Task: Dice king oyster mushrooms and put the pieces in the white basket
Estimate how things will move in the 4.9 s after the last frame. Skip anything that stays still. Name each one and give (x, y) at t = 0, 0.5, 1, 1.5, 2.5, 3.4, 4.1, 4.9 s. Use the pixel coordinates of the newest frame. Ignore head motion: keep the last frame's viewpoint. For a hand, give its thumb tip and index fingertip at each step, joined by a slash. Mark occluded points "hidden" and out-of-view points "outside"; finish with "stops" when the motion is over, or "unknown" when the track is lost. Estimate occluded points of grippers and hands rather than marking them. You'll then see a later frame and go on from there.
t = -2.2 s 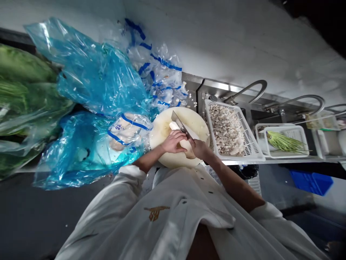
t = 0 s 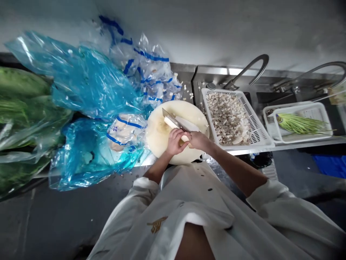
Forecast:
steel cleaver: (175, 121) (191, 134) (183, 129) (175, 123) (182, 130) hidden (209, 127) (185, 139)
king oyster mushroom: (178, 130) (189, 138) (182, 133) (180, 130) (183, 131) (185, 130) (187, 128) (183, 133)
left hand: (190, 143)/(187, 134) (190, 145)/(188, 141) (188, 142)/(183, 136) (187, 140)/(182, 134) (182, 143)/(177, 139) (185, 126)/(190, 121) (189, 119)/(190, 115) (178, 147)/(173, 140)
right hand: (185, 140)/(186, 135) (202, 145)/(204, 150) (197, 141)/(197, 141) (187, 136)/(191, 136) (192, 144)/(191, 142) unknown

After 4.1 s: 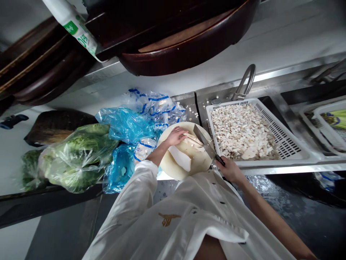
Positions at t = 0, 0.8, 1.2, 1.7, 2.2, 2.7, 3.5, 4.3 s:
steel cleaver: (205, 142) (184, 155) (181, 150) (182, 153) (182, 150) (180, 147) (173, 146) (185, 146)
left hand: (186, 137)/(188, 134) (180, 163)/(176, 156) (183, 158)/(183, 154) (183, 158)/(183, 154) (182, 156)/(182, 153) (181, 154)/(181, 151) (179, 158)/(178, 152) (179, 156)/(181, 146)
right hand: (215, 161)/(219, 165) (196, 170)/(199, 171) (198, 165)/(201, 169) (198, 169)/(203, 175) (196, 163)/(200, 167) (192, 159)/(196, 162) (185, 158)/(190, 160) (200, 163)/(204, 168)

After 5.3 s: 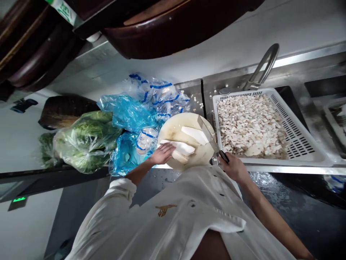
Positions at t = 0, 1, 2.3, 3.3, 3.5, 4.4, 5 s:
steel cleaver: (209, 135) (211, 134) (193, 135) (186, 133) (186, 133) (186, 142) (185, 139)
king oyster mushroom: (180, 149) (182, 148) (184, 144) (182, 146) (182, 145) (174, 150) (180, 145)
left hand: (172, 157)/(176, 147) (174, 153)/(182, 144) (187, 142)/(192, 137) (182, 142)/(187, 138) (182, 141)/(187, 137) (167, 145)/(166, 139) (176, 141)/(173, 135)
right hand: (219, 158)/(223, 161) (220, 154)/(223, 157) (200, 149)/(204, 150) (192, 148)/(197, 148) (192, 148)/(196, 148) (195, 157)/(197, 158) (196, 154)/(197, 154)

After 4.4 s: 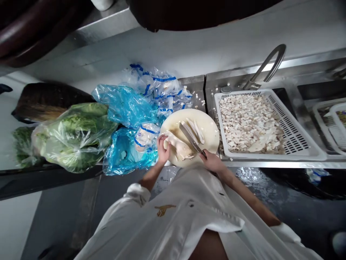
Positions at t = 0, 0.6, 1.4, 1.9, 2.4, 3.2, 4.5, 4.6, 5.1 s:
steel cleaver: (190, 138) (190, 135) (191, 135) (187, 135) (187, 137) (181, 135) (180, 135) (180, 136) (178, 134)
king oyster mushroom: (179, 146) (185, 141) (184, 141) (181, 141) (180, 142) (179, 143) (179, 140) (180, 140) (179, 137)
left hand: (172, 140)/(171, 135) (181, 137)/(177, 131) (188, 147)/(189, 142) (187, 149)/(190, 143) (185, 149)/(188, 143) (180, 147)/(184, 142) (173, 140)/(176, 136) stops
right hand: (200, 153)/(202, 154) (202, 150)/(202, 150) (203, 152)/(205, 154) (196, 150)/(200, 153) (195, 150)/(200, 153) (191, 148)/(196, 151) (188, 148)/(193, 151) (189, 149)/(194, 152) (185, 147)/(190, 150)

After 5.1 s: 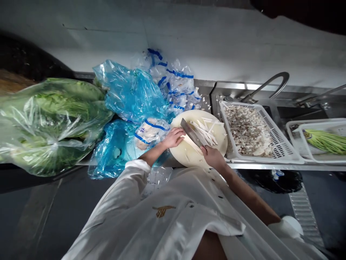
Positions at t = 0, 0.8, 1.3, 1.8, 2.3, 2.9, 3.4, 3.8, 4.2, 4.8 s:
steel cleaver: (192, 134) (198, 148) (193, 139) (192, 135) (187, 133) (186, 138) (200, 138) (199, 142) (197, 142) (197, 145)
right hand: (201, 148)/(203, 151) (206, 160)/(207, 165) (204, 154)/(205, 158) (202, 149)/(203, 152) (196, 146)/(196, 149) (196, 148)/(196, 153) (207, 154)/(207, 159) (208, 157)/(209, 162) (207, 158)/(208, 163) (207, 161)/(208, 166)

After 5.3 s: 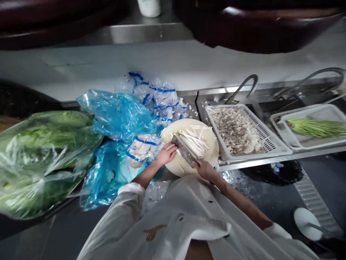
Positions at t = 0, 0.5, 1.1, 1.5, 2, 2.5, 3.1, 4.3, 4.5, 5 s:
steel cleaver: (184, 150) (199, 145) (243, 142) (251, 143) (255, 148) (251, 147) (211, 165) (217, 138) (223, 126) (210, 131)
king oyster mushroom: (190, 146) (182, 144) (180, 147) (180, 147) (180, 147) (180, 147) (186, 146) (187, 143) (187, 145) (187, 146)
left hand: (176, 151)/(179, 148) (180, 137)/(184, 136) (216, 118)/(217, 120) (211, 110)/(212, 108) (206, 117)/(204, 117) (204, 118)/(203, 118) (192, 136)/(196, 132) (198, 140)/(188, 127) (198, 144)/(189, 131) (200, 141)/(190, 130)
right hand: (195, 162)/(196, 166) (209, 155)/(209, 165) (254, 154)/(248, 164) (265, 156)/(259, 165) (264, 162)/(258, 171) (260, 162)/(252, 170) (228, 176)/(229, 181) (236, 131)/(235, 127) (238, 139)/(235, 141) (221, 142)/(217, 142)

